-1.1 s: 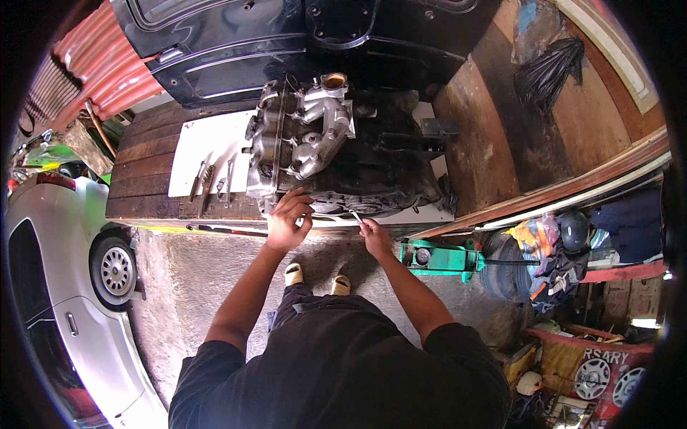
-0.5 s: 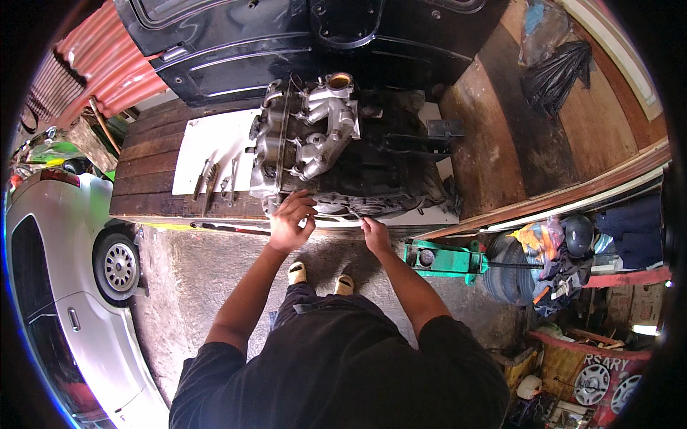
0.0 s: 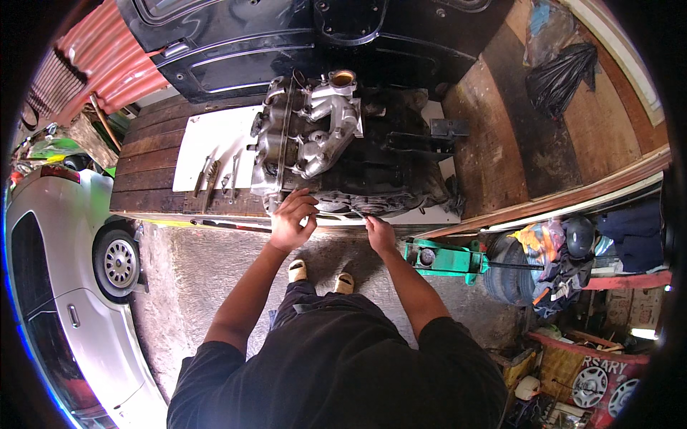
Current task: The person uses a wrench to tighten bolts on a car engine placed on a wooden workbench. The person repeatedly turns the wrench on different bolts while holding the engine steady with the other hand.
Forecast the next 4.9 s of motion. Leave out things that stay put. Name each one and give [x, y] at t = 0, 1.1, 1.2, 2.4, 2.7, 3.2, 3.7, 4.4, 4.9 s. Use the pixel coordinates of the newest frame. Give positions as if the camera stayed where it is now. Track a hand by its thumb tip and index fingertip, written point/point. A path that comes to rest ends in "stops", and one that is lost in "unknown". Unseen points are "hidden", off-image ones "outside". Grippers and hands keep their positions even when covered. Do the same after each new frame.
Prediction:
small silver wrench: [362, 216] [367, 213] [363, 209] [364, 214] [366, 213] [365, 209] [380, 214] [367, 209] [369, 210]
left hand: [312, 214]/[314, 211] [313, 216]/[315, 214] [313, 215]/[315, 213] [311, 213]/[314, 211] [312, 215]/[315, 212] [313, 215]/[316, 213] [312, 221]/[316, 220] [327, 232]/[327, 219] [326, 227]/[325, 214]
right hand: [365, 220]/[368, 217] [371, 219]/[373, 219] [367, 217]/[367, 217] [365, 216]/[368, 216] [369, 215]/[375, 217] [369, 214]/[374, 217] [374, 220]/[379, 222] [355, 205]/[350, 210] [354, 205]/[351, 206]

